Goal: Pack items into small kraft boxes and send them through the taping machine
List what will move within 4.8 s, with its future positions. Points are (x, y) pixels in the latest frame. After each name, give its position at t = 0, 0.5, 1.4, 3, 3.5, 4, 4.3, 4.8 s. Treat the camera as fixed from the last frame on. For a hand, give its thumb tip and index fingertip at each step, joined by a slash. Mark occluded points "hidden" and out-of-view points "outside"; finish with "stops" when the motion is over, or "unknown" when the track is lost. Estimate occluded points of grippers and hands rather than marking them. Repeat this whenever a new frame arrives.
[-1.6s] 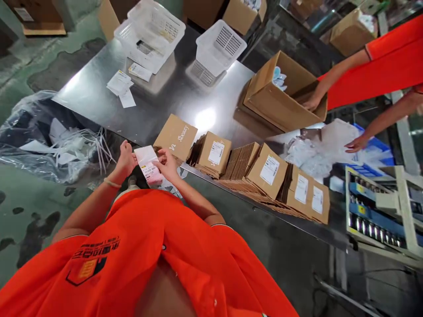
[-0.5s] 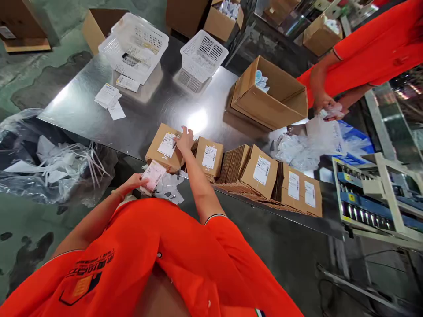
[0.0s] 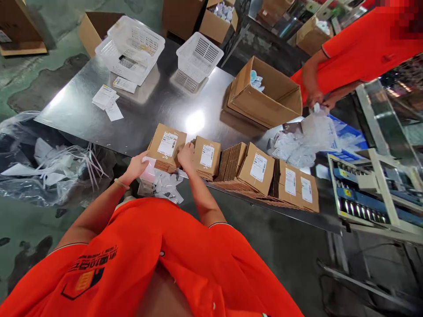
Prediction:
flat kraft box: (167, 144) (214, 152) (209, 152) hidden hidden hidden hidden hidden
left hand: (152, 161)/(152, 154) (158, 178)/(157, 167) (157, 172)/(153, 166) (148, 157)/(145, 144) (148, 172)/(145, 165) (161, 168)/(156, 160) (161, 170)/(157, 163) (152, 176)/(146, 181)
right hand: (179, 145)/(184, 143) (204, 150)/(209, 144) (155, 168)/(155, 170) (160, 167)/(163, 163) (144, 166)/(146, 165) (158, 160)/(159, 160) (163, 160)/(160, 162) (172, 137)/(177, 130)

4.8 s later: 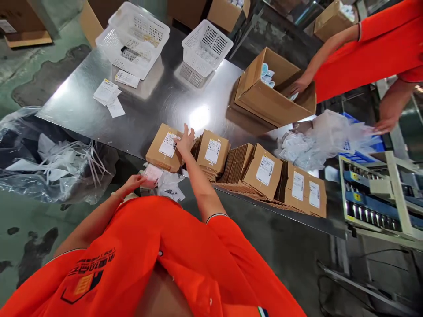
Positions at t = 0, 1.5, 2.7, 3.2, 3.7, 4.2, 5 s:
strip of white shipping labels: (151, 177) (138, 174) (143, 180) (148, 171) (150, 176) (140, 183) (156, 170)
flat kraft box: hidden (166, 147) (166, 147) (169, 146) (215, 149) stops
left hand: (153, 177)/(147, 181) (142, 173)/(139, 163) (144, 175)/(144, 182) (151, 162)/(152, 153) (154, 182)/(155, 169) (135, 174)/(134, 164) (161, 173)/(158, 164)
right hand: (174, 137)/(180, 129) (138, 169)/(143, 166) (168, 138)/(174, 126) (179, 152)/(180, 152) (206, 152)/(208, 148) (138, 173)/(142, 171) (159, 169)/(157, 172)

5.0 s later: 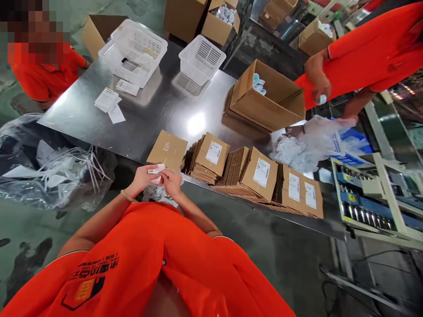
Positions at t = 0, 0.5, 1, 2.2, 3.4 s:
strip of white shipping labels: (156, 174) (158, 173) hidden (137, 184) (143, 181)
flat kraft box: (167, 151) (167, 151) (168, 152) (212, 154) (212, 154)
left hand: (162, 177)/(158, 169) (158, 184)/(155, 184) unknown
right hand: (159, 173)/(157, 176) (178, 142)/(177, 141) (174, 151)/(179, 144) (138, 181)/(140, 175) (166, 147)/(171, 137)

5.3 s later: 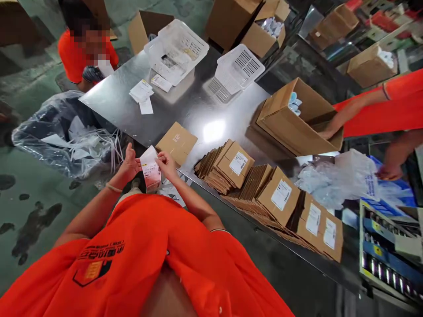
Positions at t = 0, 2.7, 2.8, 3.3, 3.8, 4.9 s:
strip of white shipping labels: (150, 167) hidden (158, 159) (166, 157) (152, 167) (152, 162)
flat kraft box: (177, 144) (179, 142) (179, 143) (240, 160) stops
right hand: (155, 160)/(157, 160) (186, 150)/(188, 151) (189, 150)/(191, 151) (191, 160)/(194, 155) (155, 160)/(156, 156) (175, 137)/(183, 128)

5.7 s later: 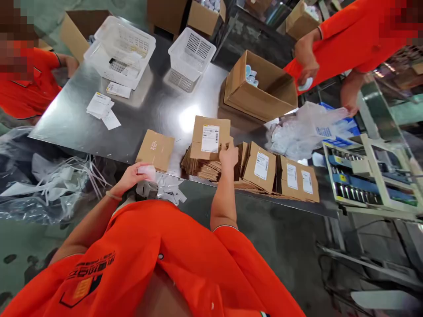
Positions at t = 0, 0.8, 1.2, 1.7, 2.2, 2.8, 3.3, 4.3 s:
strip of white shipping labels: (147, 173) (133, 180) (148, 170) (138, 184) (141, 178) (141, 168) (129, 177) (134, 183)
flat kraft box: (176, 145) (214, 146) (214, 146) (214, 146) (214, 146) hidden hidden hidden
flat kraft box: (155, 150) (155, 150) (155, 150) (155, 150) (158, 149) (219, 145) stops
left hand: (150, 175)/(151, 167) (138, 178)/(135, 171) (151, 180)/(149, 177) (136, 176)/(139, 184) (146, 165)/(145, 158) (140, 172)/(137, 158) (134, 181)/(129, 168) (136, 175)/(137, 182)

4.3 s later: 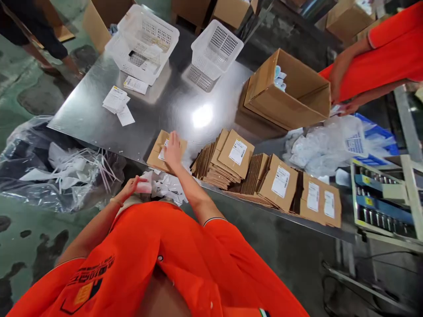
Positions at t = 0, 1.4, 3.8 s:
left hand: (146, 177)/(146, 183) (145, 177)/(141, 166) (138, 168)/(137, 162)
right hand: (164, 147)/(170, 135) (146, 174)/(150, 170) (148, 176)/(150, 171)

